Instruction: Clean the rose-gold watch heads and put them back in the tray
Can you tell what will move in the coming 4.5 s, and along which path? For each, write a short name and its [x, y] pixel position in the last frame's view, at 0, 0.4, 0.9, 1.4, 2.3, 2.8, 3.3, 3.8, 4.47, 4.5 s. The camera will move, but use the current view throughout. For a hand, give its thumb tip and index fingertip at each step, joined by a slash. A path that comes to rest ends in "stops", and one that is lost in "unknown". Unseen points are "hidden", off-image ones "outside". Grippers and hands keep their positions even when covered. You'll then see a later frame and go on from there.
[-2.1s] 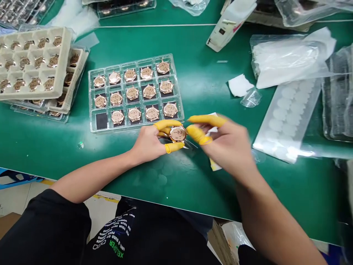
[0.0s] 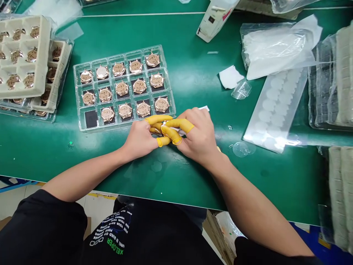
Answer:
rose-gold watch head: [165, 129] [168, 126] [171, 133] [173, 139] [175, 140] [174, 140] [169, 128] [169, 131] stops
crumpled white wipe: [188, 118] [204, 111] stops
left hand: [172, 141]/[174, 121] [174, 139]/[170, 117] [176, 149]/[174, 122] [175, 150]/[180, 130] [176, 152]/[182, 131] [177, 153]/[182, 132] [175, 141]/[173, 119] [173, 145]/[176, 120] stops
right hand: [170, 128]/[171, 127] [206, 113]/[206, 103] [186, 134]/[181, 120] [189, 132]/[187, 133] [190, 129]/[187, 129] [189, 123]/[185, 121] [184, 124]/[182, 123] [173, 132]/[174, 129] stops

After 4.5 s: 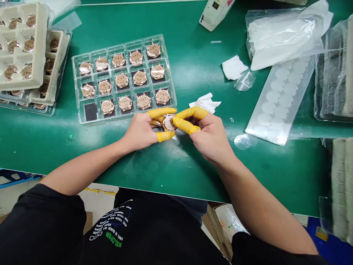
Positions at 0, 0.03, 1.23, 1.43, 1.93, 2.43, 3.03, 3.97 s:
folded yellow and white pad: hidden hidden [212, 156] [203, 142] [174, 123] [180, 123] [188, 115] [182, 127]
right hand: [173, 123]/[174, 121] [172, 123]/[174, 121] [218, 157]/[216, 153] [225, 142]/[213, 146] [193, 121]/[174, 124] [194, 122]/[183, 124] [189, 116]/[188, 119] [190, 122]/[182, 123]

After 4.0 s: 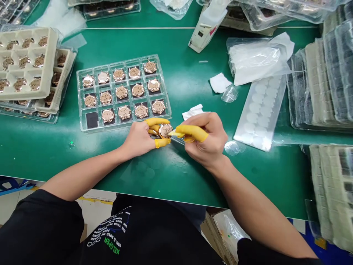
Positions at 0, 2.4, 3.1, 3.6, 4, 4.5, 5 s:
rose-gold watch head: [165, 131] [92, 120] stops
rose-gold watch head: [90, 100] [140, 114] [167, 134] [167, 131] [167, 134] [166, 130] [165, 127]
crumpled white wipe: [194, 111] [194, 111] [194, 111] [199, 114] [204, 89] [213, 45] outside
folded yellow and white pad: [176, 134] hidden [209, 116] stops
right hand: [184, 130]/[177, 131] [131, 119]/[143, 98] [164, 136]/[171, 128] [199, 111]/[196, 111] unknown

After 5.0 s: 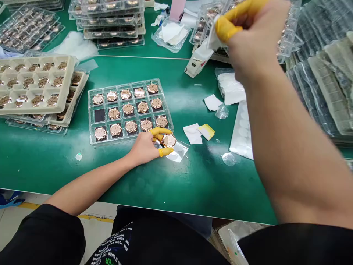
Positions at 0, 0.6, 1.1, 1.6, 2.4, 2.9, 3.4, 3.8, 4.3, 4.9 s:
crumpled white wipe: [214, 35] [166, 139] [167, 139] [197, 129] [194, 127] stops
right hand: [213, 37]/[210, 40] [174, 139]/[173, 139] [175, 141]/[173, 140] [190, 133]/[189, 124] [188, 141]/[187, 143] [176, 142]/[177, 140] [173, 143]/[174, 141] [172, 142]/[174, 141] [197, 131]/[201, 122] [211, 131]/[212, 129]

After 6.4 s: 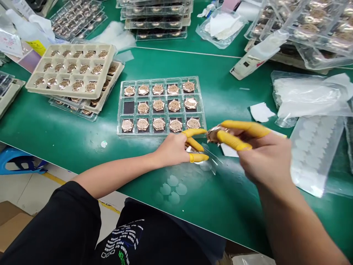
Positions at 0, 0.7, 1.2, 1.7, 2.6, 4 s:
rose-gold watch head: [216, 135] [128, 106] stops
rose-gold watch head: [143, 108] [143, 108] [160, 107] [203, 148] [200, 144] [200, 147]
folded yellow and white pad: [258, 137] [278, 136] stops
right hand: [214, 134]/[216, 125] [149, 108]/[148, 105] [159, 108]/[166, 94] [206, 147]/[207, 134] [228, 143]/[230, 144] [205, 146]/[202, 145]

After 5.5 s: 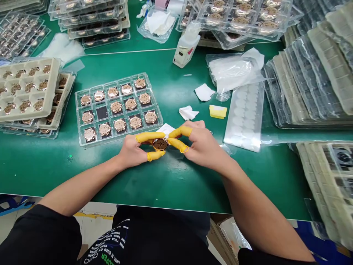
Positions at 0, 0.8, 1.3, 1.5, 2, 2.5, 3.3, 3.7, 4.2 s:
folded yellow and white pad: [218, 111] [218, 111] [218, 111] [218, 111] [218, 111] [218, 111] [218, 111] [221, 111] [186, 130]
right hand: [174, 140]/[170, 141] [174, 136]/[171, 135] [167, 139]/[166, 141] [166, 139]/[166, 141] [165, 138]/[166, 140] [165, 138]/[166, 140] [212, 115]/[217, 104] [214, 115]/[214, 112] [175, 139]/[187, 135]

